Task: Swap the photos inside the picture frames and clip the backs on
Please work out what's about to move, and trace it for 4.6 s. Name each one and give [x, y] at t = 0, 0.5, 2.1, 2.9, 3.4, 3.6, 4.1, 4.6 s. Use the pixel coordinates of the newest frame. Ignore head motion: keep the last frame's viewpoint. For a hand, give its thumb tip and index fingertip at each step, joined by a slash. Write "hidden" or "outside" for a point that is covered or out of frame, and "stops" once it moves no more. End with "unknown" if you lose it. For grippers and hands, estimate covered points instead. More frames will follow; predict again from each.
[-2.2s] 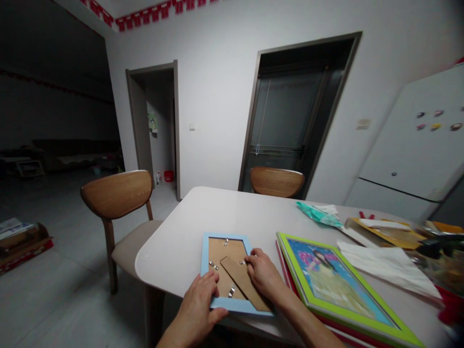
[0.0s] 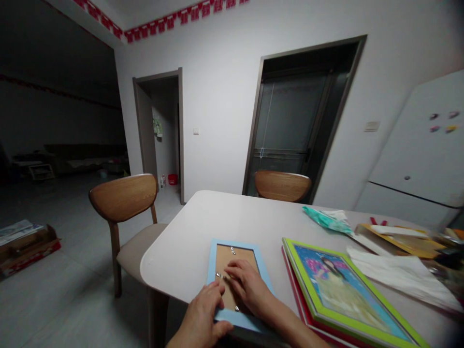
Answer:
light blue picture frame: [238, 283] [239, 282] hidden [364, 274] [342, 283] [300, 257] [238, 226] [250, 233]
stack of green and red picture frames: [341, 292] [341, 292] [341, 292] [341, 292] [344, 316] [301, 282] [239, 244] [239, 229]
right hand: [231, 280]/[223, 279] [245, 321]/[237, 319] [279, 283]/[270, 283] [410, 286]/[394, 265] [389, 303]/[365, 285] [331, 273]/[319, 260] [259, 234]/[257, 229] [271, 217]/[281, 184]

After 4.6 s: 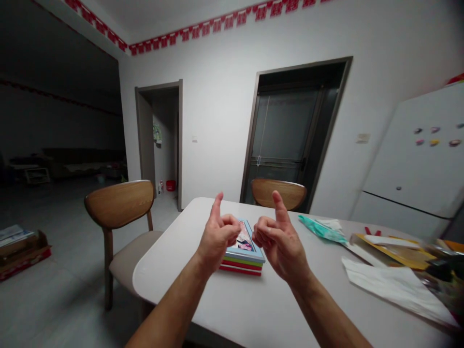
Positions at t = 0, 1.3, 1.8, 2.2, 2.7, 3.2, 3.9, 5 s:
light blue picture frame: [243, 243] [233, 235] [245, 263] [263, 312] [247, 314] [246, 318] [244, 319] [249, 321]
brown frame backing board: hidden hidden hidden [261, 312] [247, 311] [246, 315] [243, 317] [248, 316]
left hand: [237, 227]/[220, 198] [227, 246]/[237, 263] [241, 266]/[238, 253] unknown
right hand: [262, 227]/[272, 194] [242, 248]/[245, 249] [258, 257]/[256, 246] [290, 292]/[286, 273] [277, 308]/[268, 295] [270, 300]/[262, 297] [241, 278]/[236, 274] outside

